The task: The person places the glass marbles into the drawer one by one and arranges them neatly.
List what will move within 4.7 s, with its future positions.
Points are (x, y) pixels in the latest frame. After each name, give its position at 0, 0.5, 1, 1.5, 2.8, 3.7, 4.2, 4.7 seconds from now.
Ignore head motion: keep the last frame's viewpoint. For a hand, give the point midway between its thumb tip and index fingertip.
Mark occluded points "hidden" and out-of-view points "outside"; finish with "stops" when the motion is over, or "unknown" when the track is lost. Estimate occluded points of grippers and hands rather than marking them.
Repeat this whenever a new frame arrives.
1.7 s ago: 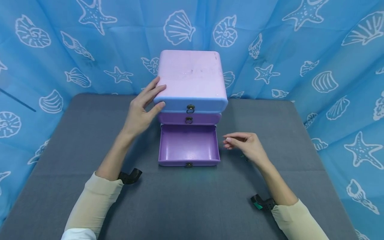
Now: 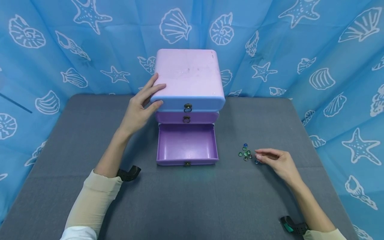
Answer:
blue glass marble: (257, 162) (256, 162) (253, 159) (253, 157) (241, 144) (219, 139) (203, 137) (192, 137)
right hand: (261, 154) (261, 159) (258, 159) (257, 157) (245, 144) (223, 139) (207, 139) (197, 137)

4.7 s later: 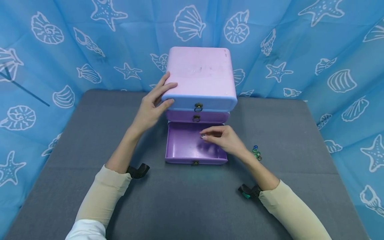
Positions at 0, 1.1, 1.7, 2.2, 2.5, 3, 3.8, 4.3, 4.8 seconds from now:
blue glass marble: (202, 136) (189, 136) (188, 136) (189, 138) (189, 139) (186, 143) hidden hidden hidden
right hand: (207, 136) (193, 135) (193, 137) (193, 138) (193, 138) (193, 139) (202, 137) (215, 138) (231, 134)

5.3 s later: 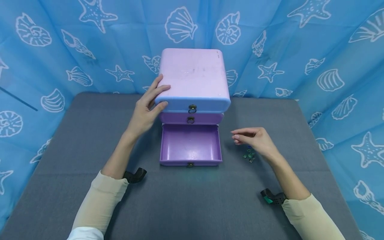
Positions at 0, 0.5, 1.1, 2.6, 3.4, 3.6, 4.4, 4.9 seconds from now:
blue glass marble: (249, 147) (249, 147) (249, 147) (249, 145) (244, 135) (241, 136) (221, 136) (208, 133)
right hand: (238, 135) (246, 137) (254, 141) (255, 143) (249, 136) (245, 135) (225, 135) (212, 133)

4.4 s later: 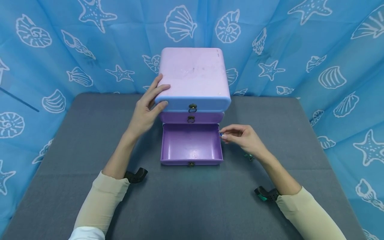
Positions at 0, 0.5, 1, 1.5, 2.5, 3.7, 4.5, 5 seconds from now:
blue glass marble: (221, 135) (209, 132) (197, 132) (191, 132) (185, 139) (179, 155) hidden hidden
right hand: (226, 135) (212, 132) (201, 132) (194, 132) (189, 139) (189, 140) (201, 136) (216, 135)

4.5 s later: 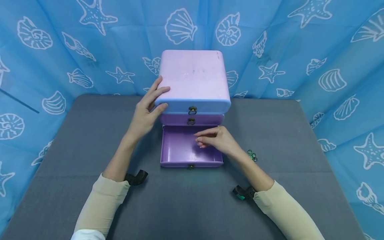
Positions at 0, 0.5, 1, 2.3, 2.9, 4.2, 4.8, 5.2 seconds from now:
green glass marble: (250, 152) (250, 152) (250, 152) (250, 152) (250, 151) (250, 141) (242, 139) (232, 137)
right hand: (201, 138) (216, 137) (230, 138) (253, 143) (255, 148) (252, 141) (245, 138) (235, 137)

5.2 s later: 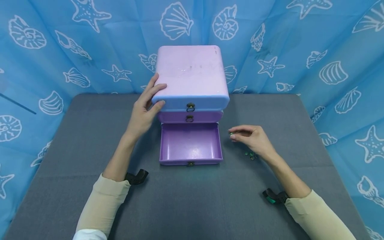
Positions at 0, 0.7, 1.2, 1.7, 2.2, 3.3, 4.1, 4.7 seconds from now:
green glass marble: (231, 134) (209, 134) (197, 134) (188, 133) (183, 133) (181, 139) (177, 150) (177, 150)
right hand: (234, 134) (213, 135) (203, 134) (194, 134) (188, 134) (188, 139) (188, 139) (192, 133)

